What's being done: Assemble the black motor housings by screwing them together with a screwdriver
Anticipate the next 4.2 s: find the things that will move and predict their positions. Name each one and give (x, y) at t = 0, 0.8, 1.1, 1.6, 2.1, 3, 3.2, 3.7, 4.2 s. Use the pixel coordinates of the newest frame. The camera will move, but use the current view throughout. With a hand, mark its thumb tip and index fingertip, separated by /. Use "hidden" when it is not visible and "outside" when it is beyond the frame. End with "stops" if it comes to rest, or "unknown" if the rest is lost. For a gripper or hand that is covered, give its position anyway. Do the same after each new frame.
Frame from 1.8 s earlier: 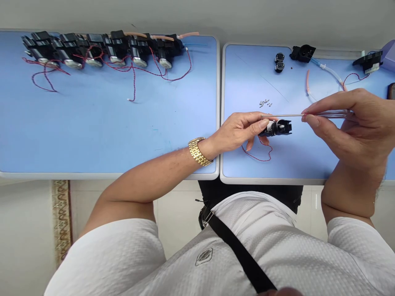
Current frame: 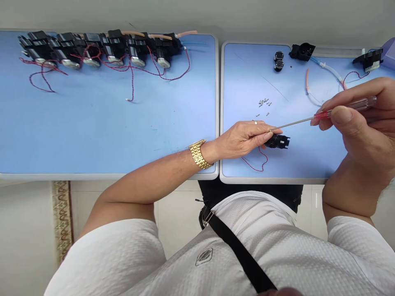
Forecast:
black motor housing with red wire: (277, 141) (277, 141) (277, 146) (277, 148) (277, 147) (275, 126) (275, 125) (275, 129) (274, 131)
screwdriver with clear and red handle: (323, 115) (321, 116) (320, 115) (316, 112) (316, 112) (335, 116) (338, 116) (333, 118) (325, 120)
left hand: (272, 137)/(285, 135) (272, 138)/(285, 136) (274, 142)/(285, 142) (273, 145)/(284, 144) (274, 143)/(284, 143) (273, 132)/(282, 121) (274, 139)/(282, 119) (275, 143)/(282, 124) (273, 144)/(282, 125)
right hand: (320, 112)/(331, 99) (317, 112)/(324, 102) (317, 107)/(323, 101) (316, 97)/(316, 109) (314, 101)/(317, 107) (363, 101)/(337, 102) (367, 98)/(340, 102) (339, 104)/(326, 102) (325, 109)/(324, 108)

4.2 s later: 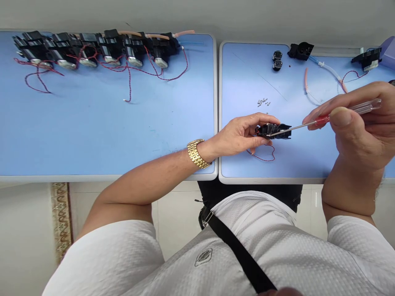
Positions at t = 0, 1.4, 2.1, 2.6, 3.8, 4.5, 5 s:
screwdriver with clear and red handle: (324, 120) (318, 124) (316, 124) (314, 125) (312, 121) stops
right hand: (324, 109)/(323, 108) (312, 117)/(315, 109) (307, 120)/(318, 126) (314, 123)/(314, 123) (311, 117)/(316, 116) (307, 113)/(322, 121) (312, 113)/(319, 117)

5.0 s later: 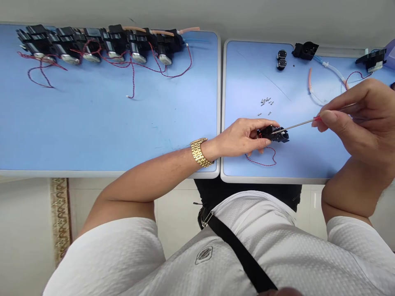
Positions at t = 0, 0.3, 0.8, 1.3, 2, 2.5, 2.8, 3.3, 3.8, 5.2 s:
screwdriver with clear and red handle: (317, 119) (317, 118) (316, 120) (315, 121) (316, 120) (315, 119) (314, 118) (316, 122) (341, 106) (316, 119)
left hand: (271, 146)/(280, 128) (270, 145)/(281, 128) (270, 144)/(281, 129) (271, 145)/(281, 128) (270, 146)/(281, 129) (271, 145)/(281, 128) (271, 145)/(281, 129) (270, 146)/(281, 129) (276, 145)/(282, 125) (265, 147)/(274, 133)
right hand: (317, 113)/(324, 116) (324, 105)/(322, 112) (318, 106)/(327, 123) (311, 111)/(328, 122) (323, 100)/(328, 122) (309, 111)/(325, 120) (315, 109)/(318, 111) (307, 114)/(329, 127) (375, 94)/(356, 117) (312, 120)/(325, 104)

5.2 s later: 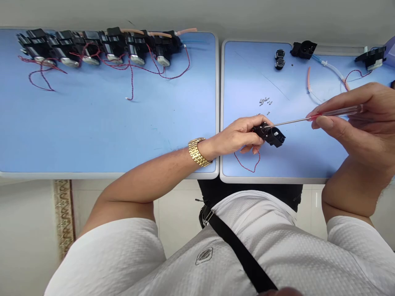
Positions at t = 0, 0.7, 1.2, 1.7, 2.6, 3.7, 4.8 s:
black motor housing with red wire: (270, 135) (269, 138) (268, 142) (270, 139) (268, 142) (266, 148) (266, 148)
screwdriver with clear and red handle: (314, 118) (310, 122) (308, 126) (313, 114) (321, 94) (291, 114) (284, 113)
left hand: (263, 147)/(273, 133) (262, 150)/(273, 138) (258, 150)/(274, 143) (259, 151)/(274, 139) (273, 159)/(282, 142) (273, 159)/(277, 149) (273, 159)/(277, 149)
right hand: (310, 120)/(321, 104) (310, 122)/(312, 118) (304, 126)/(310, 130) unknown

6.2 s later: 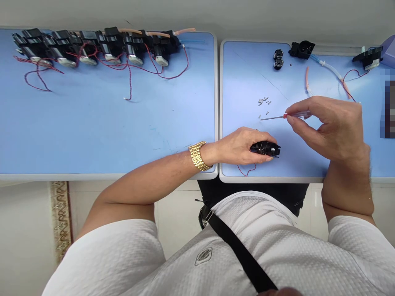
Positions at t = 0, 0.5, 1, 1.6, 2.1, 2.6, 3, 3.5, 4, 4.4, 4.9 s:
black motor housing with red wire: (265, 149) (265, 149) (266, 149) (264, 132) (264, 131) (266, 136) (266, 139) (266, 138) (265, 135) (259, 123) (260, 124)
screwdriver with clear and red handle: (286, 116) (286, 113) (289, 113) (313, 103) (315, 106) (319, 110) (321, 110) (320, 110) (326, 108) (335, 114) (332, 115)
small metal screw: (259, 118) (260, 118) (263, 117) (266, 111) hidden hidden hidden hidden (269, 118) (275, 119) (276, 119)
left hand: (272, 159)/(276, 149) (272, 159)/(277, 149) (272, 159)/(276, 149) (273, 146)/(279, 129) (271, 143)/(279, 125) (272, 147)/(281, 131) (272, 149)/(282, 133) (272, 149)/(282, 132) (271, 145)/(277, 131) (270, 133)/(269, 117) (266, 135)/(273, 117)
right hand: (292, 115)/(286, 120) (292, 114)/(284, 118) (294, 112)/(288, 114) (316, 103)/(316, 95) (317, 107)/(318, 100) (320, 104)/(321, 104) (321, 105)/(325, 100) (320, 105)/(324, 103) (331, 99)/(332, 93) (342, 99)/(326, 108) unknown

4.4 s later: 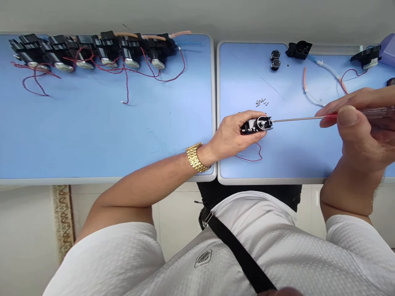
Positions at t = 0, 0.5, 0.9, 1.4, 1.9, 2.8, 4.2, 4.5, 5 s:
screwdriver with clear and red handle: (330, 117) (328, 118) (327, 119) (327, 124) (311, 126) (303, 129) (301, 129) stops
small metal screw: (270, 122) (272, 122) (273, 122) (272, 130) (270, 130) hidden hidden hidden hidden
left hand: (268, 135)/(267, 118) (263, 136)/(271, 118) (260, 136)/(270, 119) stops

